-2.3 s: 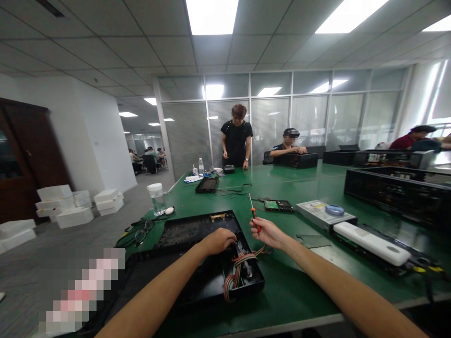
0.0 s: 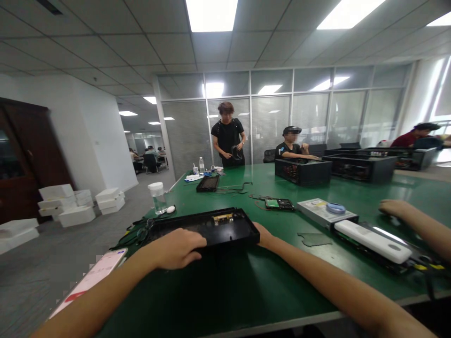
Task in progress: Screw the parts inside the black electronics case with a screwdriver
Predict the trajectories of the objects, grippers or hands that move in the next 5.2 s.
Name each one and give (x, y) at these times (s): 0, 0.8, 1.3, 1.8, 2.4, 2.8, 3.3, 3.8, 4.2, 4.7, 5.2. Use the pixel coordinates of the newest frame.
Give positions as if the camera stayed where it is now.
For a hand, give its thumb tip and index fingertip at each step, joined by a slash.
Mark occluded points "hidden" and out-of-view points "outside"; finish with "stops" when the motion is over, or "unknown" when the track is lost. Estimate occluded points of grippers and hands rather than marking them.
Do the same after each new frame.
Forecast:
orange-handled screwdriver: (247, 239) (262, 221) (254, 226) (256, 223) (255, 223) (258, 222) (257, 220) (255, 214) (252, 208) (251, 223) (251, 229)
black case half with ribbon cables: (166, 218) (193, 228) stops
black case cover with small circuit board: (199, 232) (193, 274) (191, 269) stops
left hand: (200, 257)/(201, 253) (193, 315)/(196, 312) (225, 245)/(226, 244) (225, 240)/(224, 244) (234, 236)/(233, 237) (235, 239)/(238, 239) (236, 238)/(238, 239) (233, 238)/(237, 239) (234, 238)/(237, 238) (235, 242)/(236, 241) (236, 242)/(236, 241)
right hand: (243, 236)/(238, 233) (263, 223)/(259, 222) (251, 229)/(256, 237) (253, 227)/(257, 234) (253, 226)/(249, 224) (252, 225)/(255, 231) (254, 223)/(256, 228) (261, 227)/(261, 221) (261, 212)/(262, 216) (258, 219)/(262, 219) (256, 220)/(259, 223)

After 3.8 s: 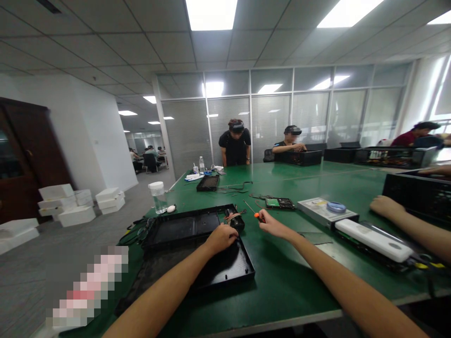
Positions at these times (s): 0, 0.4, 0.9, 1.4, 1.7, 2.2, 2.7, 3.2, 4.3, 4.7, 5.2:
orange-handled screwdriver: (256, 214) (253, 208) (252, 222) (252, 229) (252, 227) (244, 226) (236, 223) (237, 220) (266, 200) (258, 296) (257, 282)
left hand: (234, 238)/(238, 239) (235, 238)/(239, 238) (237, 242)/(237, 240) (237, 242)/(237, 240) (237, 242)/(237, 240) (237, 243)/(236, 241) (237, 243)/(235, 241) (238, 243)/(235, 240) (242, 244)/(238, 245) (211, 228)/(212, 214) (201, 233)/(203, 227)
right hand: (262, 226)/(262, 220) (262, 211)/(263, 216) (260, 218)/(263, 218) (257, 220)/(260, 223) (257, 220)/(259, 224) (247, 219)/(247, 215) (230, 210)/(238, 211) (233, 209)/(237, 206) (264, 210)/(263, 208) (257, 285)/(248, 273) (266, 280)/(259, 278)

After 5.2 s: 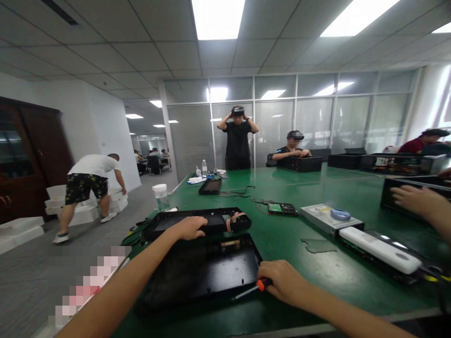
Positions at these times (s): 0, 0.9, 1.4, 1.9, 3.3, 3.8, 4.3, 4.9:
orange-handled screwdriver: (259, 286) (278, 214) (255, 231) (251, 232) (257, 229) (258, 228) stops
black case half with ribbon cables: (196, 225) (196, 274) stops
black case cover with small circuit board: (202, 272) (204, 230) stops
left hand: (204, 235)/(205, 230) (197, 311)/(200, 299) (213, 242)/(211, 239) (212, 245)/(217, 244) (209, 243)/(208, 246) (224, 245)/(227, 250) (237, 242)/(242, 244) (234, 247)/(239, 242)
right hand: (268, 285)/(261, 283) (274, 217)/(270, 212) (253, 236)/(249, 233) (248, 239)/(245, 236) (253, 235)/(252, 240) (254, 233)/(253, 238) (255, 233)/(251, 230) (256, 232)/(253, 233)

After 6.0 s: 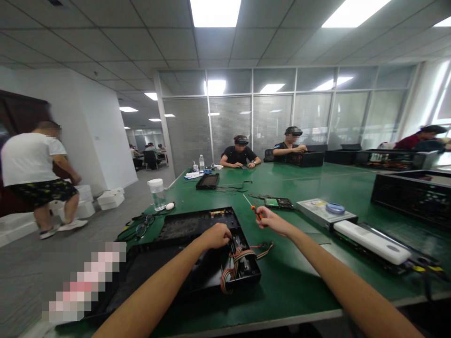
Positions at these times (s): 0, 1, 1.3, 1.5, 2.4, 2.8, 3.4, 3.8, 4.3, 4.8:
orange-handled screwdriver: (253, 207) (249, 226) stops
right hand: (259, 223)/(256, 214) (254, 215)/(255, 218) (253, 215)/(254, 219) (259, 211)/(259, 215) (258, 212)/(258, 216) (257, 213)/(256, 217) (257, 212)/(257, 216) (259, 211)/(259, 214) (257, 213)/(257, 216) (256, 215)/(257, 217)

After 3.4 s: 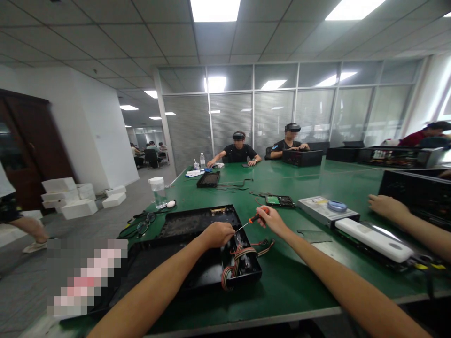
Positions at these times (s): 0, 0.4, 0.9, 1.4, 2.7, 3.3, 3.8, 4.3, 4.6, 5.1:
orange-handled screwdriver: (251, 221) (252, 219) (251, 222) (252, 222) (230, 221) (233, 222) (235, 216) stops
right hand: (258, 210)/(258, 214) (260, 208)/(260, 212) (258, 211)/(258, 214) (257, 212)/(257, 215) (226, 209)/(229, 211) (225, 207)/(237, 209) (231, 204)/(239, 204) (233, 205)/(238, 204) (234, 203)/(241, 205) (234, 205)/(236, 205)

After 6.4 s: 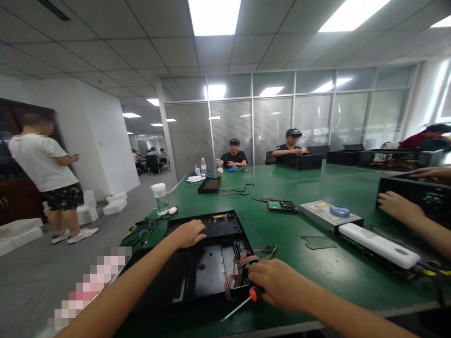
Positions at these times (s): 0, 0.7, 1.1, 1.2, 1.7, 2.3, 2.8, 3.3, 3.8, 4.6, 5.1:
orange-handled screwdriver: (249, 298) (264, 291) (261, 254) (260, 247) (258, 222) (254, 227) (256, 228) (255, 225) (257, 225) (255, 226) (257, 223)
black case half with ribbon cables: (190, 276) (201, 271) (195, 209) (201, 219) (202, 225) stops
black case cover with small circuit board: (202, 228) (201, 222) (202, 231) (203, 250) (202, 254) (198, 267) stops
left hand: (207, 237)/(206, 233) (199, 232)/(205, 229) (197, 256)/(204, 254) (196, 274)/(201, 273) (207, 255)/(206, 247) (210, 247)/(208, 235) (242, 253)/(245, 248) (239, 237)/(244, 238) (241, 239)/(244, 242) stops
right hand: (260, 288)/(255, 282) (273, 288)/(267, 291) (245, 233)/(239, 230) (248, 233)/(240, 225) (261, 223)/(255, 219) (256, 227)/(251, 226) (257, 228)/(251, 227) (258, 228)/(253, 227) (258, 226)/(254, 228) (256, 227)/(253, 228) (257, 222)/(254, 223)

